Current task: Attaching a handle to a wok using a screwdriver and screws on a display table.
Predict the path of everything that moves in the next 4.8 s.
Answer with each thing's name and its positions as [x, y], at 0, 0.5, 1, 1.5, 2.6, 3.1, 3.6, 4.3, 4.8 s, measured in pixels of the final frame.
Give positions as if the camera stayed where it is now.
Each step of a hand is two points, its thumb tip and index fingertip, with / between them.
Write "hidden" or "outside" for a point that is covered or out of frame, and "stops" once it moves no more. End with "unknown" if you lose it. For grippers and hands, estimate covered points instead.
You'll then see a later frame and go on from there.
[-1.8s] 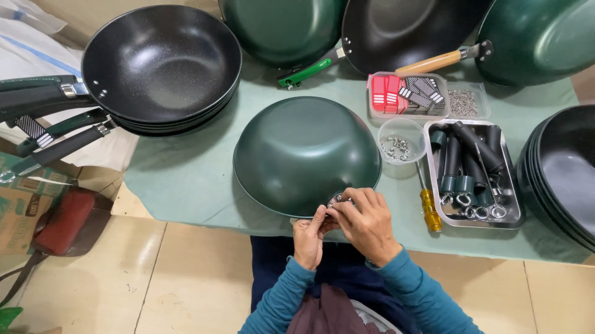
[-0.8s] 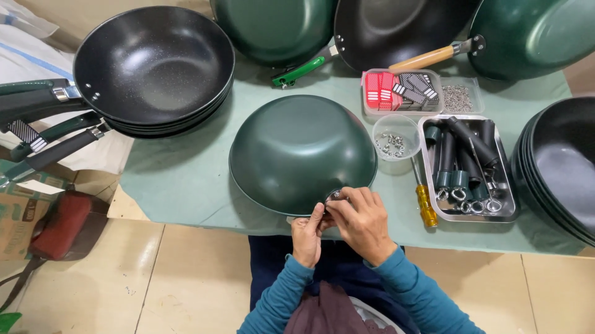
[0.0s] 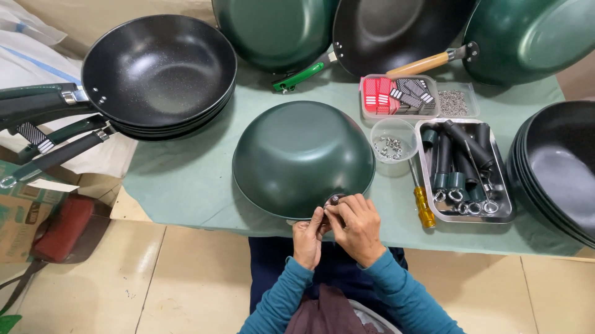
green wok with black interior and metal handle bracket: [303, 160] [302, 161] [308, 167] [316, 159] [268, 164] [258, 172] [270, 167] [289, 153] [294, 145]
left hand: [318, 208]/[327, 211] [319, 213]/[329, 214] [318, 224]/[327, 226] [315, 216]/[326, 217] [255, 209]/[243, 177] [251, 213]/[216, 186] [239, 205]/[218, 191] [243, 193]/[241, 183] [223, 183]/[231, 179]
right hand: [324, 207]/[329, 209] [329, 215]/[331, 211] [362, 199]/[354, 191] [361, 189]/[356, 175] [286, 219]/[279, 205] [251, 235]/[245, 230] [251, 228]/[247, 220] [353, 195]/[346, 190] [363, 148]/[364, 141]

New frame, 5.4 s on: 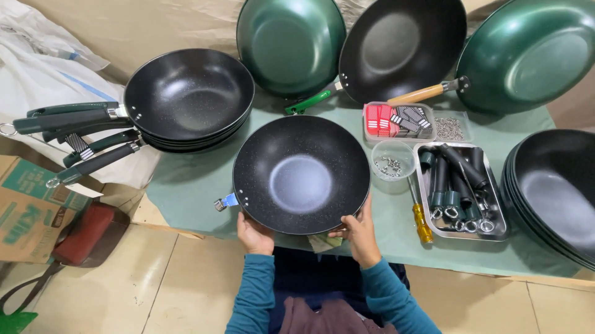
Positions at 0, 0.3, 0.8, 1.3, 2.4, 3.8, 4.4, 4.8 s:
green wok with black interior and metal handle bracket: [301, 174] [305, 177] [308, 176] [311, 179] [320, 183] [313, 173] [320, 175] [322, 182]
yellow-handled screwdriver: [419, 214] [419, 214] [419, 214] [419, 214] [429, 226] [317, 182] [300, 171] [303, 166]
green and white cloth: [324, 242] [324, 242] [323, 244] [391, 202] stops
left hand: [238, 213]/[245, 200] [257, 201]/[256, 192] [260, 209]/[256, 193] [262, 213]/[252, 196] [372, 239]/[380, 231] [240, 208]/[242, 202] [268, 193]/[252, 185] [262, 188]/[255, 183]
right hand: [345, 219]/[370, 190] [338, 231]/[366, 199] [320, 245]/[337, 218] [382, 211]/[407, 197] [417, 244]/[437, 231] [343, 192]/[333, 181] [323, 170]/[318, 161] [325, 168]/[321, 159]

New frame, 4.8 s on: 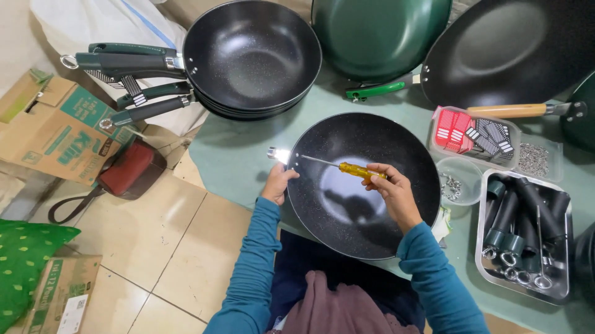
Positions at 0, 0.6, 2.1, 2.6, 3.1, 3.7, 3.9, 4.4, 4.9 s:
right hand: [373, 176]/[370, 164] [365, 178]/[361, 164] [373, 178]/[374, 162] [377, 178]/[379, 165] [379, 172]/[378, 167] [375, 180]/[379, 167] [377, 175]/[382, 165] [377, 181]/[380, 167] [376, 183]/[380, 170]

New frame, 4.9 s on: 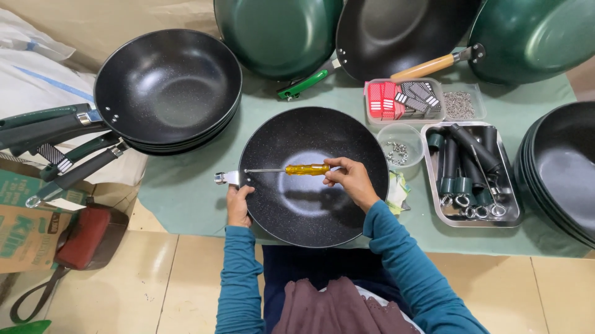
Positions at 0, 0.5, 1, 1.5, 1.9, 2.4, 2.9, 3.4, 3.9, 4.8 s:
green wok with black interior and metal handle bracket: [313, 177] [314, 176] [312, 176] [313, 175] [314, 175] [319, 169] [321, 163] stops
yellow-handled screwdriver: [291, 170] [292, 170] [292, 169] [292, 169] [294, 168] [298, 162] [301, 156] [299, 152] stops
left hand: [251, 190]/[244, 179] [251, 191]/[242, 177] [250, 191]/[242, 176] [251, 190]/[242, 177] [252, 187]/[243, 174] [255, 178]/[251, 168] [258, 171]/[252, 159] stops
right hand: [327, 173]/[327, 160] [327, 167]/[326, 161] [326, 168]/[327, 160] [326, 172]/[328, 161] [327, 165]/[327, 161] [330, 168]/[331, 158] [333, 152]/[333, 153] [332, 153]/[334, 144] stops

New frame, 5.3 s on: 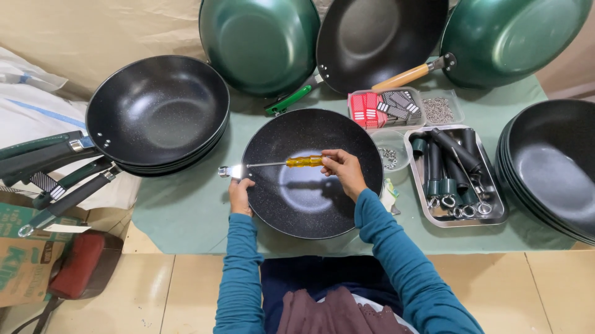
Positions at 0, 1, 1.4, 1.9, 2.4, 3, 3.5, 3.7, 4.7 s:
green wok with black interior and metal handle bracket: [312, 173] [310, 156] stops
yellow-handled screwdriver: [291, 162] [289, 146] [290, 145] [289, 147] [290, 149] stops
left hand: [251, 184]/[245, 173] [251, 163]/[244, 155] [252, 165]/[244, 155] stops
right hand: [324, 160]/[324, 152] [321, 140]/[322, 143] [322, 146]/[322, 134] [322, 145]/[322, 138] [321, 149]/[322, 140] [322, 148]/[322, 140] stops

